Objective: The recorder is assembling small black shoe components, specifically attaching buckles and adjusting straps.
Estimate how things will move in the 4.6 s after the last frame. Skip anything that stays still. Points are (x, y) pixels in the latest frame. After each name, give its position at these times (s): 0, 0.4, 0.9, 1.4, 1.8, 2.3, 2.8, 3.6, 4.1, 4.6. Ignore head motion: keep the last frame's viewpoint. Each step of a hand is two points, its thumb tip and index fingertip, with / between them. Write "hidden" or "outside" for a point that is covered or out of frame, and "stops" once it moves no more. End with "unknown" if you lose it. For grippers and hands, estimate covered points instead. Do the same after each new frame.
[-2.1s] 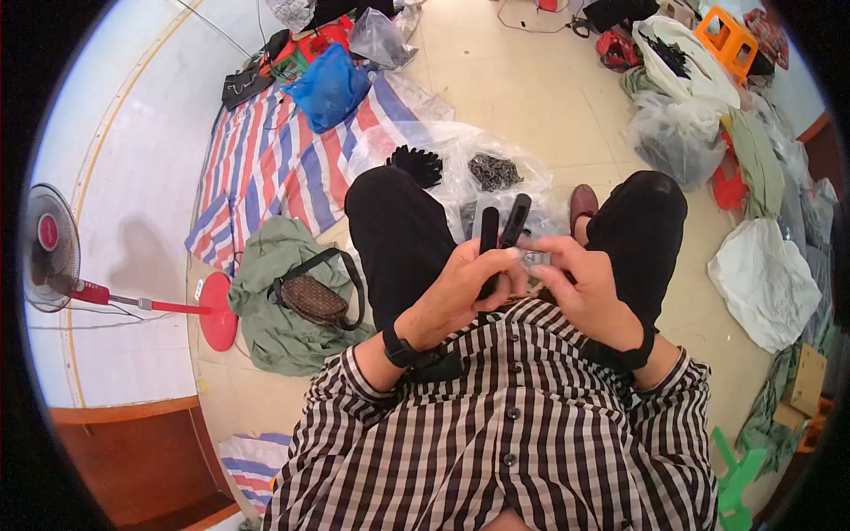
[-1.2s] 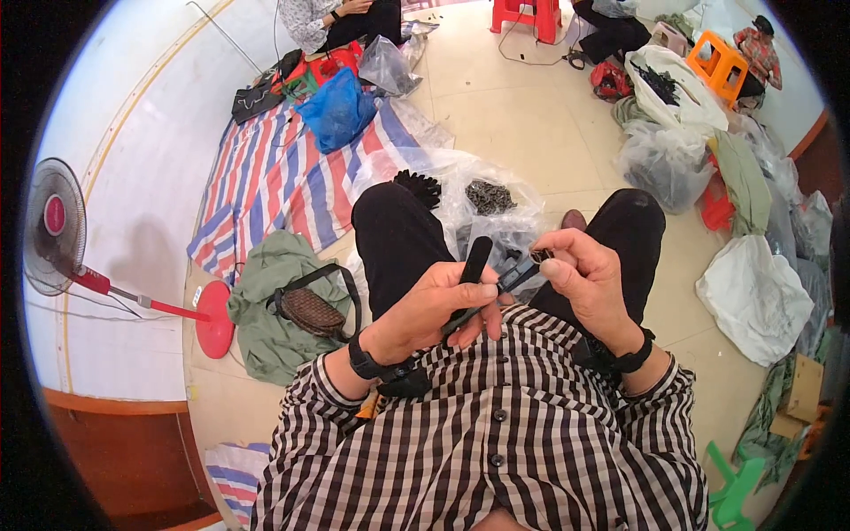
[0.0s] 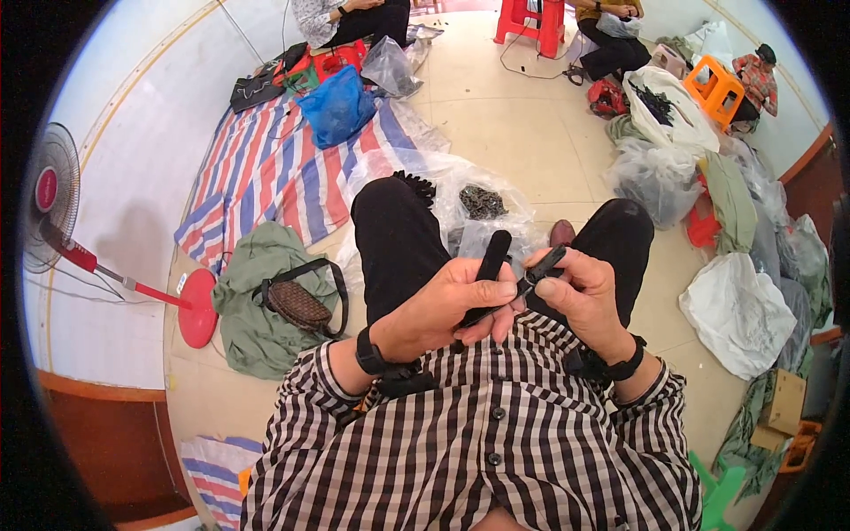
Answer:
black shoe strap: (539, 269) (527, 262) (526, 268) (507, 282) (516, 285) (516, 288) (526, 272) (528, 282) (526, 298) (525, 308)
bunch of black shoe straps: (489, 267) (488, 266) (463, 241) (477, 263) (468, 252) (448, 251) (444, 244) (471, 248) (454, 269) (463, 299)
small metal buckle: (530, 279) (524, 278) (538, 273) (525, 280) (514, 285) (529, 289) (540, 273) (522, 281) (534, 295) (529, 307)
left hand: (512, 285)/(517, 306) (513, 280)/(521, 302) (483, 254)/(496, 258) (497, 270)/(494, 282) (500, 264)/(499, 287) (488, 265)/(488, 288) (493, 250)/(488, 279) (512, 275)/(496, 291) (503, 294)/(501, 309) (506, 320)/(502, 320)
right hand: (540, 285)/(531, 269) (529, 281)/(518, 269) (532, 285)/(534, 270) (513, 300)/(529, 284) (518, 294)/(526, 277) (518, 303)/(519, 272) (530, 284)/(533, 255) (524, 288)/(531, 273) (525, 311)/(518, 286) (520, 319)/(520, 293)

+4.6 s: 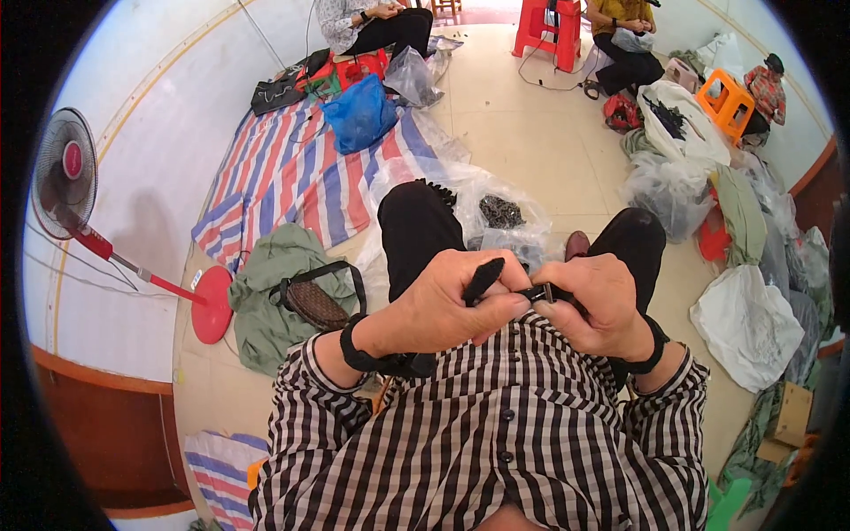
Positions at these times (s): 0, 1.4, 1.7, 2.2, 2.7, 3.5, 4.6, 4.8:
black shoe strap: (542, 292) (546, 264) (551, 263) (552, 264) (541, 269) (547, 251) (550, 258) (553, 258)
bunch of black shoe straps: (481, 281) (497, 277) (500, 264) (498, 251) (514, 237) (482, 223) (501, 228) (499, 227)
small metal buckle: (546, 292) (527, 272) (525, 269) (534, 269) (540, 269) (528, 249) (552, 248) (556, 247)
left hand: (523, 303)/(518, 303) (516, 278)/(511, 279) (512, 266)/(512, 268) (514, 265)/(514, 267) (534, 260)/(531, 271) (514, 243)/(525, 245) (532, 247)/(539, 255) (532, 244)/(537, 249)
right hand: (536, 305)/(537, 277) (535, 279)/(527, 263) (534, 274)/(532, 260) (539, 274)/(533, 258) (545, 275)/(543, 266) (575, 274)/(574, 239) (568, 239)/(548, 243) (571, 236)/(549, 246)

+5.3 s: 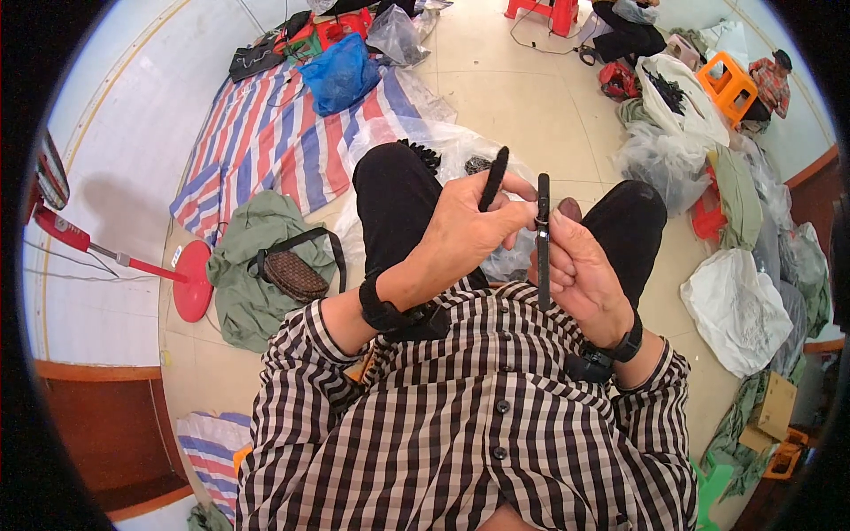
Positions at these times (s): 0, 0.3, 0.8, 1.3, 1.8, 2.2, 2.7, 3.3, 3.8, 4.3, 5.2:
black shoe strap: (543, 242) (534, 247) (533, 251) (535, 253) (533, 235) (549, 242) (549, 256) (566, 262) (574, 260) (558, 246) (535, 257)
bunch of black shoe straps: (491, 185) (501, 181) (500, 184) (502, 193) (487, 180) (489, 206) (509, 216) (528, 216) (530, 208) (500, 189) (454, 231)
small metal buckle: (542, 224) (538, 227) (536, 228) (539, 233) (539, 233) (531, 243) (540, 255) (566, 263) (584, 261) (571, 246) (556, 257)
left hand: (531, 205)/(532, 199) (538, 212)/(533, 209) (530, 213)/(528, 210) (538, 227)/(530, 214) (513, 209)/(521, 226) (522, 244)/(523, 246) (538, 252)/(534, 254) (556, 255)/(555, 256) (563, 257)/(553, 261) (547, 243)/(530, 253) (509, 263)/(506, 258)
right hand: (558, 213)/(539, 227) (553, 215)/(550, 237) (553, 210)/(543, 238) (553, 213)/(548, 242) (540, 238)/(543, 224) (547, 263)/(547, 223) (541, 270)/(543, 236) (560, 274)/(564, 243) (574, 266)/(583, 240) (558, 256)/(569, 227) (535, 262)/(555, 232)

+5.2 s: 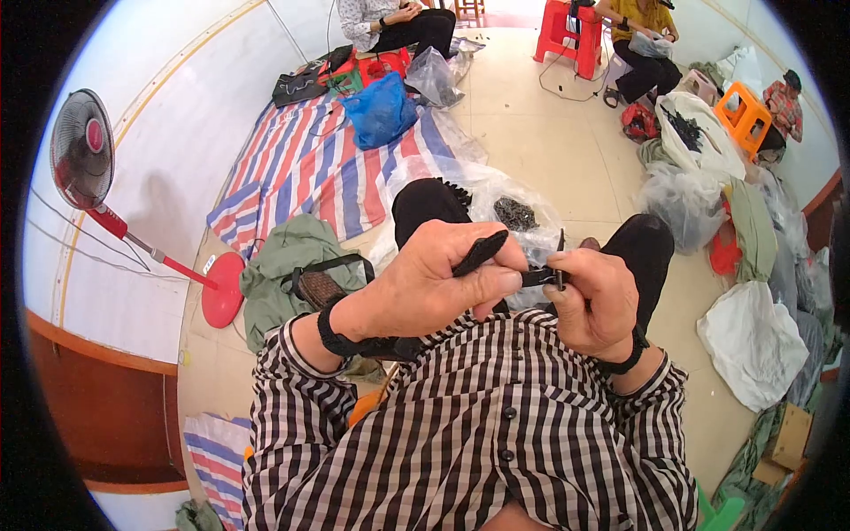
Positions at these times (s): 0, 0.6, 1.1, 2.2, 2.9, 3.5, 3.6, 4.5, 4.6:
black shoe strap: (541, 276) (527, 283) (527, 289) (524, 290) (519, 301) (521, 309) stops
bunch of black shoe straps: (478, 254) (486, 252) (486, 259) (480, 261) (485, 267) (485, 295) stops
small metal buckle: (558, 277) (529, 284) (535, 292) (521, 290) (518, 302) (517, 310) (517, 310) (511, 316) (510, 316)
left hand: (518, 278)/(518, 277) (510, 284)/(507, 291) (519, 286)/(514, 297) (501, 290)/(500, 296) (500, 298)/(501, 304) (496, 301)/(490, 299) (497, 304)/(491, 303) (493, 309)/(490, 311) (491, 311)/(489, 312)
right hand: (543, 283)/(555, 256) (524, 293)/(524, 264) (527, 301)/(528, 271) (520, 312)/(518, 274) (522, 312)/(519, 282) (514, 322)/(517, 296) (515, 323)/(517, 297) (514, 325)/(512, 301) (519, 325)/(515, 305)

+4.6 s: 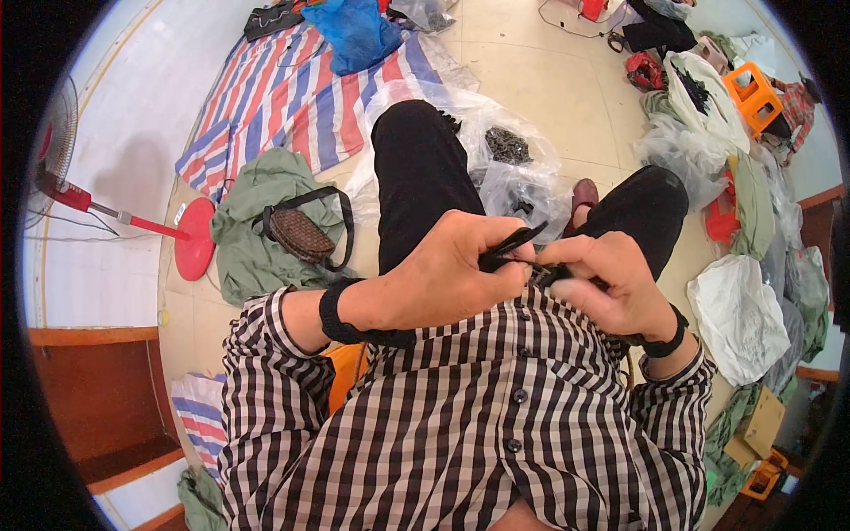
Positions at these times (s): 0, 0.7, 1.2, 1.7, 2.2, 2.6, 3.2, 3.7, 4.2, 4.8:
black shoe strap: (552, 273) (547, 260) (558, 246) (569, 254) (559, 272) (557, 274) (574, 273) (607, 240) (684, 222) (707, 215)
bunch of black shoe straps: (509, 246) (513, 222) (509, 210) (522, 204) (511, 229) (524, 231) (527, 231) (547, 165) (643, 149) (675, 164)
small metal buckle: (543, 276) (537, 261) (544, 248) (566, 254) (570, 272) (572, 273) (596, 273) (627, 234) (697, 226) (712, 218)
left hand: (520, 267)/(517, 269) (523, 259)/(515, 272) (537, 241)/(535, 256) (547, 239)/(548, 255) (541, 264)/(541, 268) (544, 280)/(538, 285) (554, 275)/(540, 277) (594, 252)/(575, 258) (678, 230)/(647, 224) (690, 226)/(677, 215)
right hand: (552, 287)/(549, 263) (545, 270)/(552, 261) (555, 270)/(556, 232) (562, 268)/(569, 238) (561, 283)/(570, 255) (560, 283)/(570, 254) (569, 277)/(593, 251) (605, 249)/(623, 214) (670, 227)/(698, 200) (681, 212)/(731, 193)

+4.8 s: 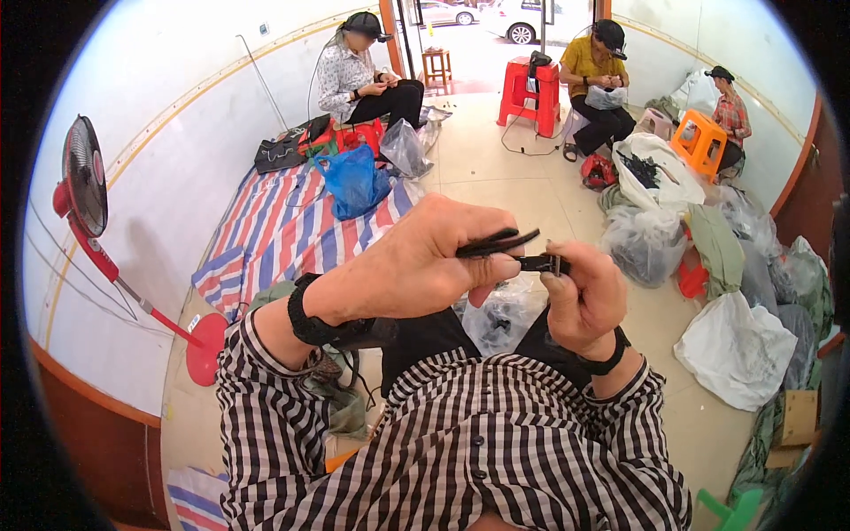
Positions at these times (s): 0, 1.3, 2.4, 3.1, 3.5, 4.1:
black shoe strap: (539, 263) (502, 307) (499, 330) (496, 340) (494, 343) (499, 328)
bunch of black shoe straps: (493, 243) (469, 275) (473, 304) (463, 311) (463, 313) (459, 325)
small metal buckle: (555, 264) (510, 308) (499, 332) (501, 342) (497, 346) (488, 334)
left hand: (512, 271)/(507, 269) (494, 313)/(488, 324) (484, 328)/(474, 340) (479, 345)/(475, 344) (477, 344)/(478, 344) (470, 338)/(469, 335)
right hand: (537, 270)/(556, 242) (502, 312)/(508, 286) (496, 340)/(496, 312) (494, 350)/(496, 322) (493, 353)/(492, 325) (501, 339)/(490, 320)

